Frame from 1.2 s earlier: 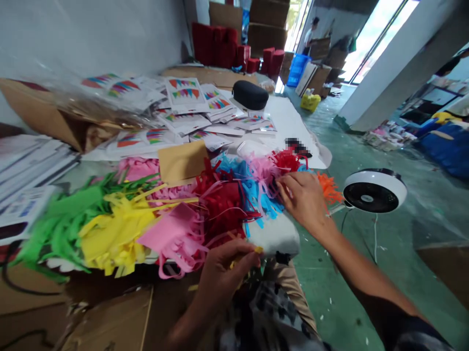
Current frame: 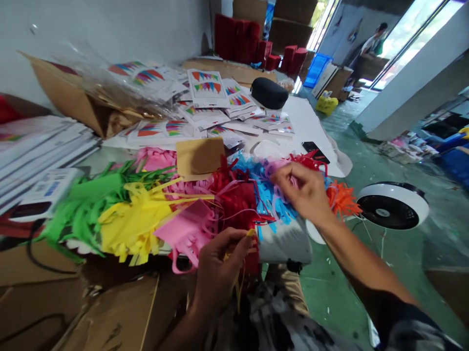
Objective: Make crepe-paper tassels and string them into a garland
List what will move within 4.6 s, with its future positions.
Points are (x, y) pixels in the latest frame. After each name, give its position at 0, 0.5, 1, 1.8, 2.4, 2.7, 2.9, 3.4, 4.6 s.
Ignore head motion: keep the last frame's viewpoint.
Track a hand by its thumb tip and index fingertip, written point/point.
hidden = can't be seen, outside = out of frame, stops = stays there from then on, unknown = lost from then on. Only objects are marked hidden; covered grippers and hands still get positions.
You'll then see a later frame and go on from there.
yellow crepe-paper tassel: (240, 261) (249, 276) (246, 274) (248, 278) (249, 276) (251, 274) (252, 274) (252, 273) (254, 280)
left hand: (252, 239)/(252, 242) (268, 257)/(269, 257) (271, 269)/(272, 272) (275, 270)/(277, 270) (276, 267)/(278, 276) (278, 264)/(278, 272) (279, 265)/(282, 263) stops
right hand: (273, 175)/(274, 181) (276, 253)/(271, 249) (281, 265)/(273, 265) (280, 265)/(274, 260) (282, 268)/(275, 261) (280, 263)/(274, 257) (284, 256)/(284, 255) (292, 253)/(291, 253) (284, 263)/(281, 263)

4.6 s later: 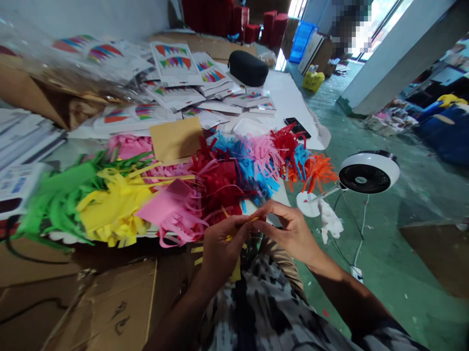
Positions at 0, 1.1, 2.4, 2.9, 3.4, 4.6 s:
yellow crepe-paper tassel: (236, 244) (241, 245) (244, 155) stops
yellow fringed crepe-paper sheet: (113, 203) (113, 203) (113, 203) (105, 205) (98, 213) (96, 210)
left hand: (254, 223)/(256, 223) (249, 230)/(249, 240) (98, 228)/(95, 214) (91, 225)/(97, 225) (60, 232)/(71, 228) (75, 229)/(85, 223)
right hand: (255, 222)/(254, 222) (263, 218)/(260, 217) (234, 185)/(235, 184) unknown

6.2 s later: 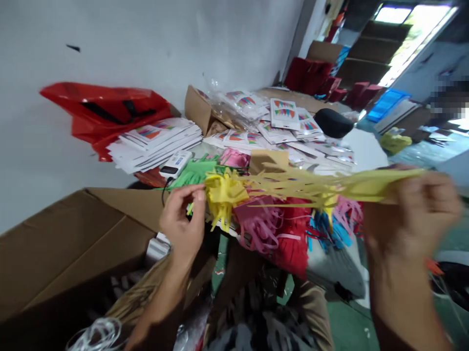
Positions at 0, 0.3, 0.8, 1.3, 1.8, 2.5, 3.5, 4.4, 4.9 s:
yellow fringed crepe-paper sheet: hidden (313, 218) (358, 294) outside (382, 308) (342, 272) (337, 270) (327, 265) (344, 270)
left hand: (205, 195)/(204, 186) (308, 249)/(308, 227) (347, 287)/(332, 277) outside (308, 271)/(312, 270) (324, 286)/(343, 277) (325, 270)/(318, 273) (314, 252)/(306, 252) (344, 301)/(347, 280)

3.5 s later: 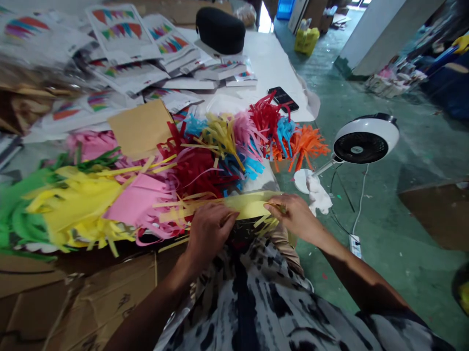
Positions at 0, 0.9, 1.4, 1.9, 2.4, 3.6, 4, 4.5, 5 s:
yellow fringed crepe-paper sheet: (249, 206) (246, 204) (258, 200) (251, 203) (254, 205) (245, 210) (245, 209) (258, 209) (242, 210)
left hand: (237, 214)/(235, 218) (230, 202)/(225, 205) (257, 227)/(258, 208) (243, 228)/(250, 217) (249, 226)/(256, 210) (229, 211)/(226, 215) (229, 209)/(225, 212) (238, 221)/(251, 213) (212, 222)/(224, 219)
right hand: (266, 206)/(269, 213) (260, 195)/(268, 196) (284, 193)/(281, 186) (265, 217)/(254, 209) (261, 220)/(257, 211) (263, 207)/(269, 211) (261, 206)/(270, 208) (295, 214)/(285, 217) (267, 218)/(260, 212)

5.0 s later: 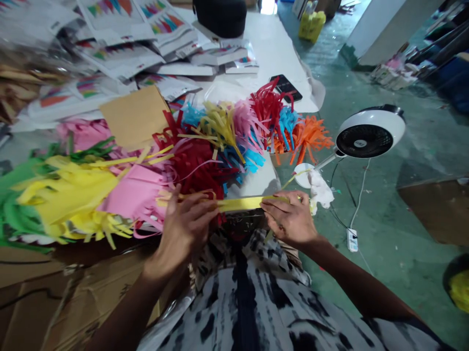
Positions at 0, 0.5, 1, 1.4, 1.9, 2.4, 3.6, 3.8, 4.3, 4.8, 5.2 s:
yellow fringed crepe-paper sheet: (242, 204) (251, 202) (247, 200) (246, 201) (248, 201) (257, 202) (254, 200) (250, 208) (249, 227) (257, 257) (252, 329)
thin metal rod: hidden hidden hidden hidden hidden hidden hidden (258, 218) (296, 227) (296, 224) (316, 242)
left hand: (212, 215)/(224, 212) (242, 211)/(248, 207) (235, 203)/(233, 204) (232, 200)/(226, 203) (226, 211)/(236, 205) (247, 206)/(250, 204) (233, 211)/(244, 203) (240, 220)/(246, 212) (247, 232)/(250, 233) (255, 263)/(253, 258) (266, 309)/(252, 285)
right hand: (267, 212)/(260, 206) (261, 209)/(258, 203) (265, 201)/(266, 201) (265, 198)/(268, 199) (272, 205)/(262, 202) (273, 206)/(266, 200) (274, 199)/(271, 196) (264, 211)/(253, 203) (251, 227)/(249, 229) (265, 253)/(261, 251) (264, 293)/(257, 287)

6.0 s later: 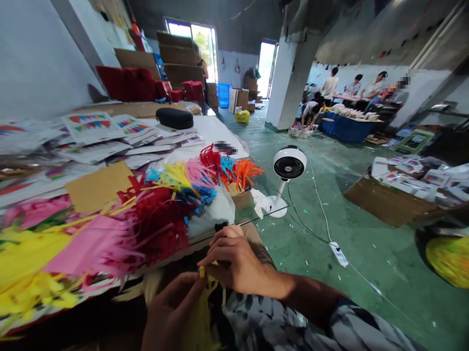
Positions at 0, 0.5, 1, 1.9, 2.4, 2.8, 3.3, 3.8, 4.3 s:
yellow fringed crepe-paper sheet: (201, 312) (201, 274) (197, 275) (157, 256) (171, 246) (170, 245) (151, 248) (149, 242) (168, 252)
left hand: (210, 278)/(205, 281) (203, 240)/(202, 249) (205, 244)/(203, 250) (166, 236)/(166, 242) (170, 229)/(176, 233) (168, 227)/(174, 234) (149, 224)/(157, 230) (149, 208)/(156, 215) (179, 215)/(182, 220)
right hand: (202, 265)/(202, 264) (200, 231)/(203, 233) (200, 235)/(196, 234) (148, 225)/(153, 228) (181, 158)/(185, 157) (183, 165)/(185, 160) (180, 161)/(184, 158) (167, 155)/(172, 158) (179, 203)/(178, 207)

